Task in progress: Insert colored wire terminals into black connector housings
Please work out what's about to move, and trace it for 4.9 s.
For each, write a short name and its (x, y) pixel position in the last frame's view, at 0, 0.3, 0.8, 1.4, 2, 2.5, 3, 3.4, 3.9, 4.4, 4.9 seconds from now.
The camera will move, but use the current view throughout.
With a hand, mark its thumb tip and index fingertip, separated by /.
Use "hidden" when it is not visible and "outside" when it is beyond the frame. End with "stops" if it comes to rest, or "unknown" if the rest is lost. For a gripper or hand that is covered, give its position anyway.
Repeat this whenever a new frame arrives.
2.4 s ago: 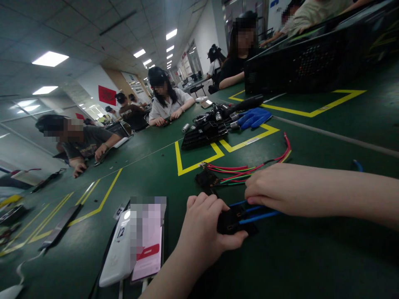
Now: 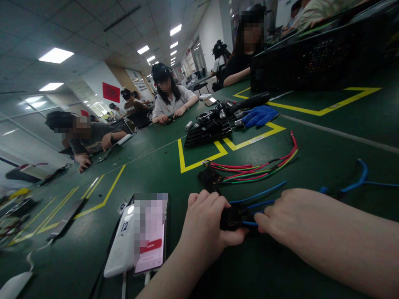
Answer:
long blue wire with thin end: (369, 183) (368, 183) (361, 179) (358, 179) (358, 179) (357, 179) (360, 178) (360, 179) (358, 179) stops
right hand: (272, 218)/(273, 233) (272, 220)/(271, 233) (275, 217)/(269, 230) (267, 215)/(265, 224) (276, 221)/(264, 231) (269, 218)/(266, 229) (263, 221)/(269, 232) (261, 219)/(261, 223) (263, 226)/(269, 236) (268, 216)/(265, 226) (265, 221)/(267, 231)

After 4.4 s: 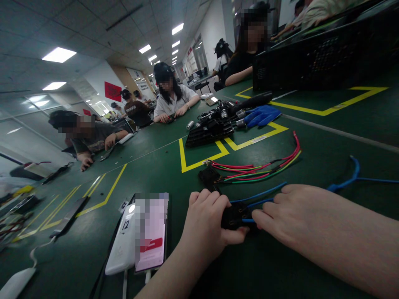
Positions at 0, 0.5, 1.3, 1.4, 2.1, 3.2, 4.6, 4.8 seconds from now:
thick blue wire: (340, 186) (340, 186) (340, 186) (340, 186) (358, 192) (320, 171) (320, 173) (323, 174)
long blue wire with thin end: (363, 179) (362, 178) (257, 223) stops
left hand: (242, 230)/(228, 214) (242, 229)/(229, 214) (240, 229)/(228, 215) (240, 230)/(228, 216) (249, 234)/(229, 218) (249, 232)/(230, 219) stops
right hand: (270, 217)/(267, 227) (267, 221)/(269, 232) (256, 199)/(248, 202) (256, 201)/(245, 203) (252, 210)/(255, 209) (261, 215)/(262, 218) (255, 206)/(262, 212) (256, 206)/(262, 213)

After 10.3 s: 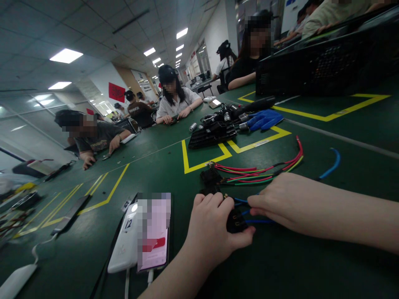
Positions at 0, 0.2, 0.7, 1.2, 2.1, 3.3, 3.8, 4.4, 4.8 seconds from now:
right hand: (255, 207)/(261, 212) (255, 207)/(261, 211) (254, 208)/(262, 212) (256, 205)/(262, 212) (257, 210)/(268, 221) (255, 210)/(266, 220) (254, 211)/(266, 219) stops

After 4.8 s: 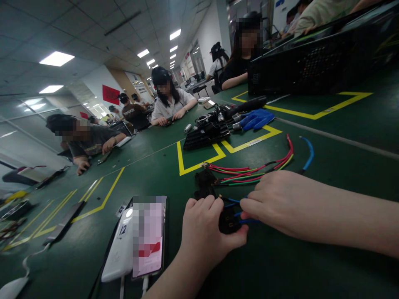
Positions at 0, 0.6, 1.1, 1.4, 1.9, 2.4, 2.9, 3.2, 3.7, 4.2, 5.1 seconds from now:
thick blue wire: (305, 168) (307, 165) (317, 177) stops
long blue wire with thin end: (251, 222) (251, 222) (251, 222) (243, 222) (330, 177) (297, 167) (300, 158) (290, 161) (279, 148) (280, 152) (283, 149)
right hand: (249, 209)/(256, 216) (246, 198)/(255, 203) (245, 197)/(242, 201) (252, 225)/(256, 231) (252, 217)/(264, 224) (263, 216)/(258, 221) (256, 214)/(255, 219) (250, 212)/(259, 212) (240, 210)/(257, 215) (244, 205)/(260, 209) (245, 206)/(261, 211)

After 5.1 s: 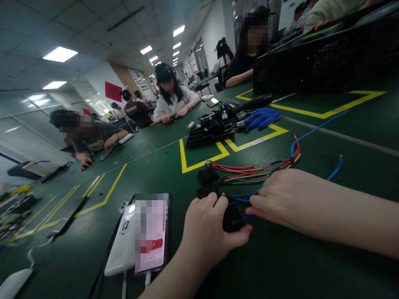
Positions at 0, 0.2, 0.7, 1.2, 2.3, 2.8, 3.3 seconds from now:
right hand: (250, 205)/(267, 211) (249, 205)/(266, 209) (246, 204)/(262, 212) (246, 203)/(263, 213) (245, 210)/(263, 211) (245, 209)/(260, 212) (244, 201)/(257, 206)

